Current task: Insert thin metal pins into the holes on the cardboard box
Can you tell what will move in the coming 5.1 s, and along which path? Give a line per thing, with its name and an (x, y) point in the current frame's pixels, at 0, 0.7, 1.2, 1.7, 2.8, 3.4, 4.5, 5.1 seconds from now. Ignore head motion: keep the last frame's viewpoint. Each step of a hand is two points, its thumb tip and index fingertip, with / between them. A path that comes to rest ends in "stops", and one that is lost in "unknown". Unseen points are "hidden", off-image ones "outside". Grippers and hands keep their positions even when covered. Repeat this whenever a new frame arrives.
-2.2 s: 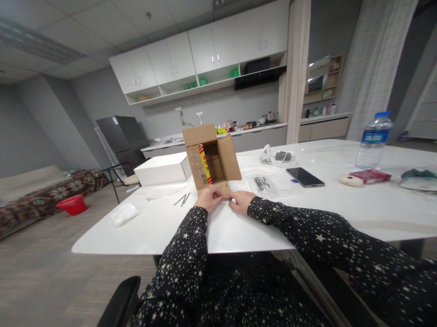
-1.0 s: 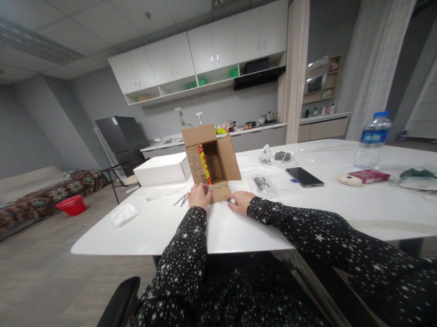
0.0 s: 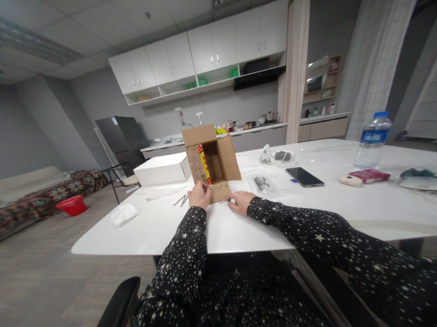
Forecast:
thin metal pin: (204, 189) (220, 193) (223, 197) (225, 200) hidden hidden hidden hidden
thin metal pin: hidden hidden hidden hidden hidden (206, 188) (222, 197) hidden
left hand: (208, 189)/(207, 189) (218, 192)/(216, 191) (218, 197)/(221, 196) (221, 199)/(223, 199) (209, 191)/(209, 190) (209, 189)/(208, 187) (218, 197)/(219, 196) (217, 196)/(218, 192)

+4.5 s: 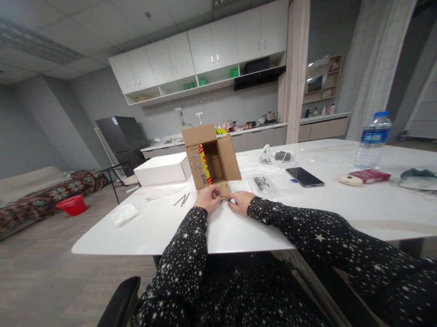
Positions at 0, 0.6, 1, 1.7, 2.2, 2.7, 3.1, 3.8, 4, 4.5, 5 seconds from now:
thin metal pin: hidden hidden hidden hidden hidden hidden (208, 187) (222, 191) (224, 192) (224, 200) hidden
left hand: (218, 197)/(219, 196) (217, 196)/(218, 192) (211, 191)/(211, 189) (210, 188)/(211, 188) (212, 189)/(211, 188) (213, 189)/(211, 188) (211, 186)/(209, 186) (217, 190)/(217, 188) (218, 192)/(219, 191) (220, 197)/(221, 196) (213, 190)/(212, 188)

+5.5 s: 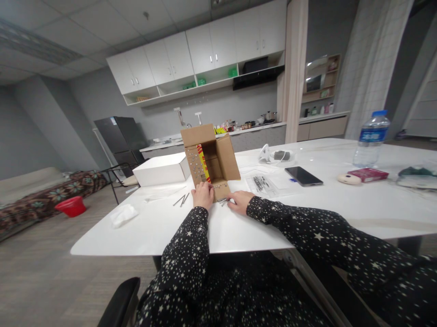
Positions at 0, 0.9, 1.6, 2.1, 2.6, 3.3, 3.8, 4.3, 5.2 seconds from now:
thin metal pin: hidden (207, 185) (224, 195) (225, 200) hidden hidden hidden hidden hidden
left hand: (212, 189)/(212, 188) (209, 184)/(207, 183) (219, 194)/(219, 193) (222, 198)/(222, 198) (213, 190)/(213, 188) (213, 188)/(214, 188) (213, 187)/(213, 187) (213, 186)/(213, 185) (211, 185)/(211, 183)

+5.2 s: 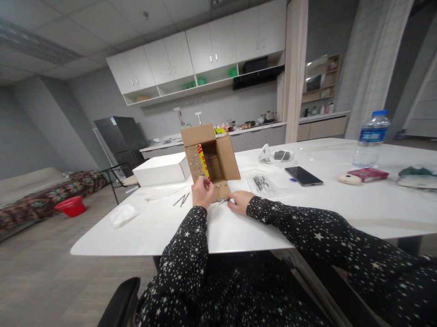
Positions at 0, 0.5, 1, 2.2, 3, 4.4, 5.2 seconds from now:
thin metal pin: (211, 184) (223, 193) (225, 198) hidden hidden hidden hidden
thin metal pin: hidden hidden hidden hidden (217, 186) (224, 194) hidden
left hand: (211, 185)/(211, 183) (218, 192)/(219, 189) (220, 196)/(222, 195) (215, 187)/(216, 187) (217, 186)/(216, 186) (221, 190)/(221, 189) (219, 190)/(219, 190)

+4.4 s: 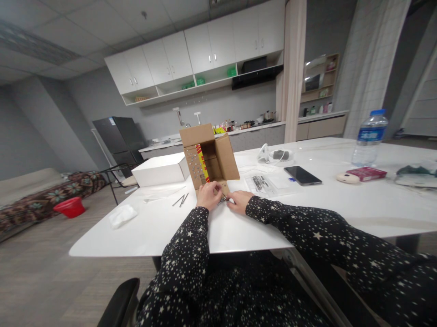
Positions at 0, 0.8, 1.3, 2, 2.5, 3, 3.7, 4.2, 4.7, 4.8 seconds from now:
thin metal pin: hidden hidden hidden hidden (217, 184) (216, 183) (224, 195) hidden hidden hidden
left hand: (220, 190)/(221, 189) (219, 190)/(219, 190) (217, 187)/(217, 186) (217, 185)/(217, 184) (218, 183)/(219, 182) (214, 181)/(215, 179) (220, 193)/(223, 192) (208, 185)/(209, 184) (205, 184)/(203, 185) (209, 186)/(207, 187)

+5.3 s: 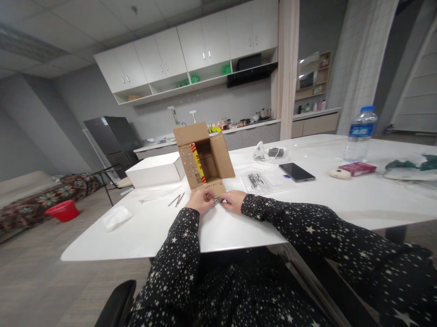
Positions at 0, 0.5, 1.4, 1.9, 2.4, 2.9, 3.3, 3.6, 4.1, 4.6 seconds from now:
thin metal pin: hidden hidden (215, 199) (207, 188) (192, 184) (189, 187) (189, 187) (190, 188) (193, 190) (194, 188)
left hand: (213, 201)/(213, 200) (214, 201)/(214, 202) (215, 200)/(213, 203) (209, 189)/(208, 190) (196, 182)/(197, 181) (194, 183)/(195, 182) (195, 184)/(195, 183) stops

